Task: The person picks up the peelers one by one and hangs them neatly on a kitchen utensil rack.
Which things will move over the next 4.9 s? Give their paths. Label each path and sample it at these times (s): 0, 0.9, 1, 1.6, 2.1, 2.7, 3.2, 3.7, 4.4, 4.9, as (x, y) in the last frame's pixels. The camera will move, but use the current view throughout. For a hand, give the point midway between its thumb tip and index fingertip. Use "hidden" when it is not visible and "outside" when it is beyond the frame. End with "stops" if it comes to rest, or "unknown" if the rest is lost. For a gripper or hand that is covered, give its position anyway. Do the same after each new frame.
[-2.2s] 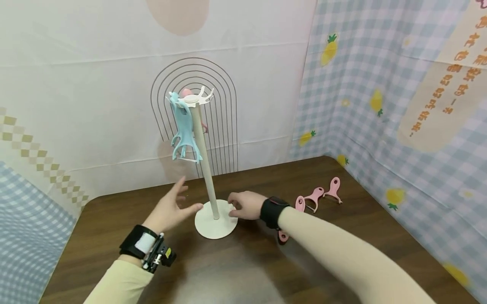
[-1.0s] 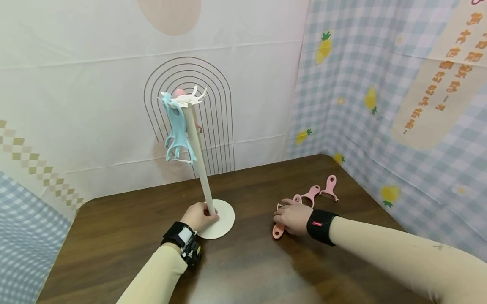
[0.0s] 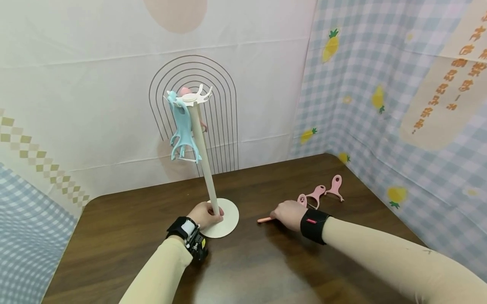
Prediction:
orange peeler: (267, 220) (256, 148) (254, 140) (231, 106) (217, 95) (211, 91) (207, 99) (206, 105) (208, 107) (209, 109)
right hand: (280, 220) (259, 155) (257, 148) (233, 115) (220, 105) (214, 102) (211, 108) (209, 114) (211, 114) (213, 113)

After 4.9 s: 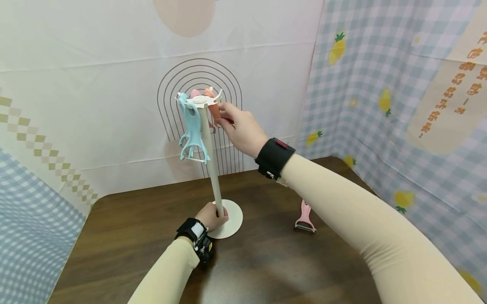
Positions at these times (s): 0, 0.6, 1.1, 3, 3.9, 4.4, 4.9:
pink peeler: (305, 216) (305, 216) (305, 216) (285, 205) (261, 151) (244, 113) (233, 99)
right hand: (219, 115) (255, 143) (286, 190) (293, 211) (262, 154) (246, 119) (235, 105)

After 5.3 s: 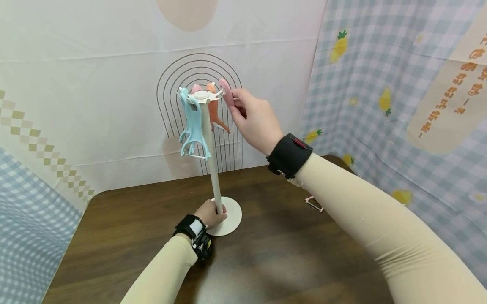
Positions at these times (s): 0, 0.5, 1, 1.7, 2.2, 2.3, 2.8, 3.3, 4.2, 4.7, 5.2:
pink peeler: (228, 95) (227, 99) (222, 103) (222, 111) (223, 116) stops
pink peeler: (314, 203) (314, 203) (314, 203) (314, 203) (314, 203) (314, 203) (314, 203) (316, 198) (310, 197) (307, 196) (306, 193)
right hand: (231, 103) (231, 109) (226, 118) (229, 116) (258, 132) (264, 141) (293, 166) (320, 188) (320, 194) (315, 190) (313, 193)

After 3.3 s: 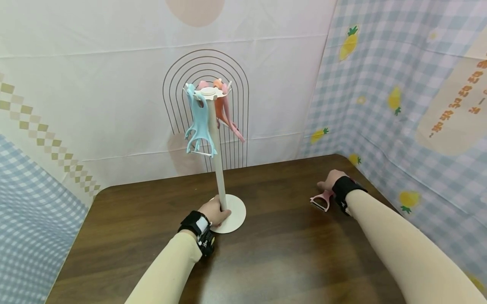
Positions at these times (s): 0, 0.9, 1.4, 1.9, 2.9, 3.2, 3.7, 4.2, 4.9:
pink peeler: (324, 198) (320, 197) (318, 196) (316, 193) (307, 179) (293, 166) (273, 137) (256, 116) (242, 101)
right hand: (326, 188) (326, 193) (321, 190) (319, 192) (309, 179) (296, 165) (277, 145) (260, 129) (247, 115)

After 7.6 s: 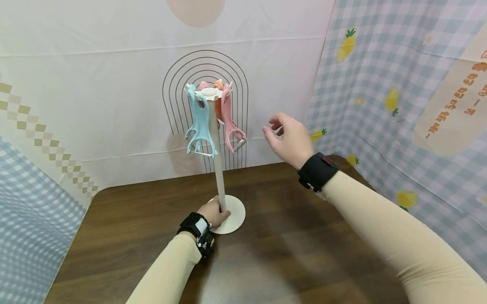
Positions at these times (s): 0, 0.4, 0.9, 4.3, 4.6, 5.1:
pink peeler: hidden hidden hidden (322, 178) (309, 169) (290, 152)
right hand: (269, 127) (295, 138) (327, 168) (325, 177) (314, 169) (293, 151)

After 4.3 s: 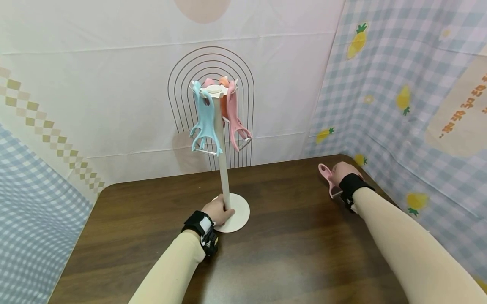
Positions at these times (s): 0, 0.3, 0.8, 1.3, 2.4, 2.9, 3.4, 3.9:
pink peeler: (329, 177) (316, 169) (296, 151) (290, 143) (274, 131) (265, 122) (245, 116) (232, 116)
right hand: (331, 176) (320, 168) (300, 150) (292, 143) (277, 131) (266, 123) (247, 116) (235, 117)

